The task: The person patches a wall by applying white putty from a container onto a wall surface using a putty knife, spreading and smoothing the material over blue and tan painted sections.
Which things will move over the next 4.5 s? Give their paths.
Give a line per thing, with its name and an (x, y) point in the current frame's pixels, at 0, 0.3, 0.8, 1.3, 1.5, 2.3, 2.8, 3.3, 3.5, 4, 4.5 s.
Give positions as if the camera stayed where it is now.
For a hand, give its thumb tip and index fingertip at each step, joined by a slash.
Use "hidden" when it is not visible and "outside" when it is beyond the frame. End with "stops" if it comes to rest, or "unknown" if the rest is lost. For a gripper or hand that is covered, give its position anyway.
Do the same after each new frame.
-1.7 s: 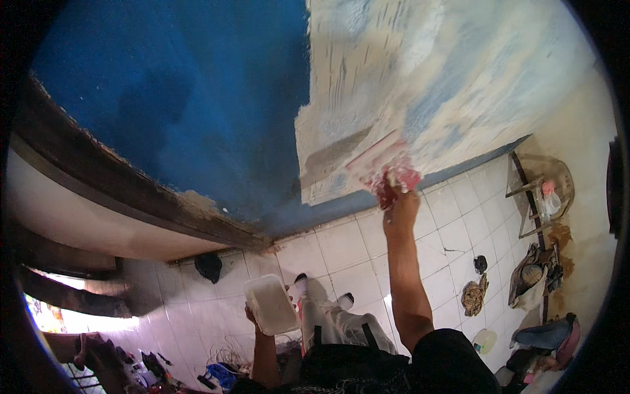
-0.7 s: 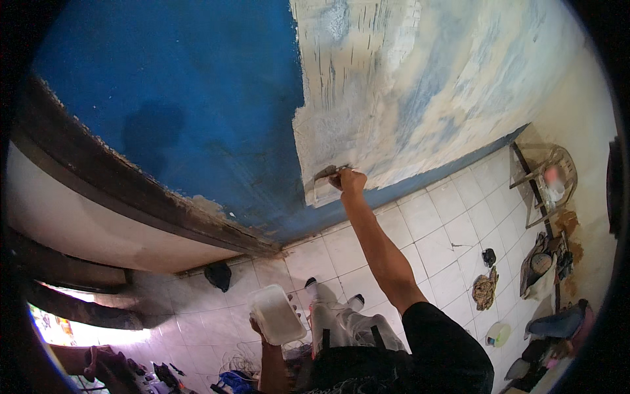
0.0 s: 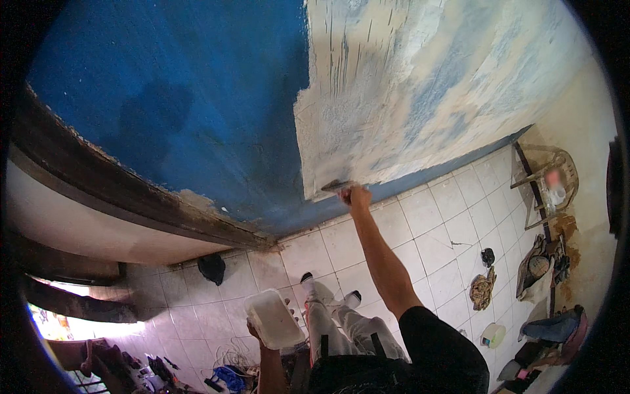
red putty knife: (343, 190) (356, 153) (335, 209) (346, 165) (345, 193) (354, 129) (355, 201) (367, 138) (391, 99) (350, 202) (348, 176)
white plastic putty container: (275, 319) (275, 318) (275, 316) (273, 316) (272, 315) (268, 309) (266, 313) (273, 312) (276, 306) (270, 320) (257, 314)
left hand: (245, 320)/(272, 298) (244, 319)/(272, 297) (244, 317)/(272, 295) (244, 316)/(271, 295) (244, 316)/(271, 294) (236, 311)/(269, 286) (235, 314)/(264, 290) (243, 313)/(271, 289) (245, 310)/(276, 283) (239, 319)/(270, 295) (226, 314)/(257, 290)
right hand: (351, 184)/(348, 188) (365, 146)/(358, 151) (339, 206)/(336, 207) (349, 166)/(346, 169) (353, 199)/(351, 199) (357, 120)/(350, 126) (362, 196)/(358, 200) (375, 126)/(370, 130) (412, 101)/(402, 104) (357, 204)/(353, 204) (357, 169)/(349, 176)

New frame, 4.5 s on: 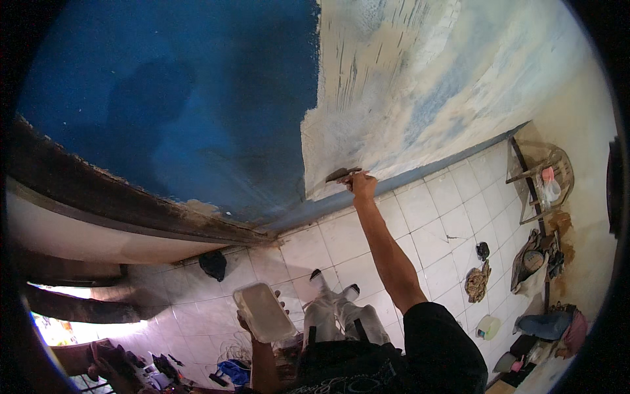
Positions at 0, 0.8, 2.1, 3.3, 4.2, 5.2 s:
red putty knife: (348, 177) (337, 209) (339, 210) (350, 186) (335, 212) (370, 251)
white plastic putty container: (263, 312) (268, 305) (267, 308) (274, 306) (263, 304) (324, 266)
left hand: (233, 314)/(263, 289) (238, 306)/(267, 282) (238, 309)/(265, 286) (245, 305)/(274, 284) (230, 303)/(261, 278) (294, 262)/(316, 244)
right hand: (356, 171)/(348, 177) (344, 204)/(341, 207) (340, 204)/(336, 205) (355, 180)/(353, 185) (339, 207)/(334, 215) (375, 256)/(373, 256)

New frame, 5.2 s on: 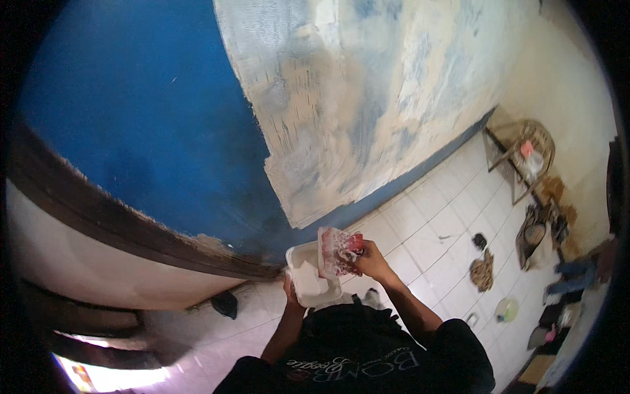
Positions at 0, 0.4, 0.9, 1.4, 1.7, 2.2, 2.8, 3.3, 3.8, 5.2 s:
red putty knife: (340, 251) (369, 245) (390, 226) (370, 230) (373, 221) (364, 223) (358, 230) (369, 240) (389, 233) (397, 238)
white plastic putty container: (312, 275) (359, 248) (370, 239) (363, 235) (358, 233) (352, 236) (351, 240) (367, 244) (380, 247) (378, 248)
left hand: (286, 275)/(303, 259) (336, 245)/(356, 230) (345, 237)/(365, 221) (338, 232)/(354, 215) (325, 235)/(347, 216) (326, 241)/(337, 224) (334, 249)/(343, 231) (335, 245)/(357, 228) (347, 244)/(367, 224) (346, 242)/(367, 224)
right hand: (344, 254)/(344, 256) (374, 248)/(374, 230) (393, 227)/(395, 217) (374, 222)/(370, 223) (379, 215)/(376, 213) (377, 219)/(377, 208) (369, 236)/(357, 222) (379, 244)/(373, 234) (392, 244)/(391, 222) (401, 251)/(404, 221)

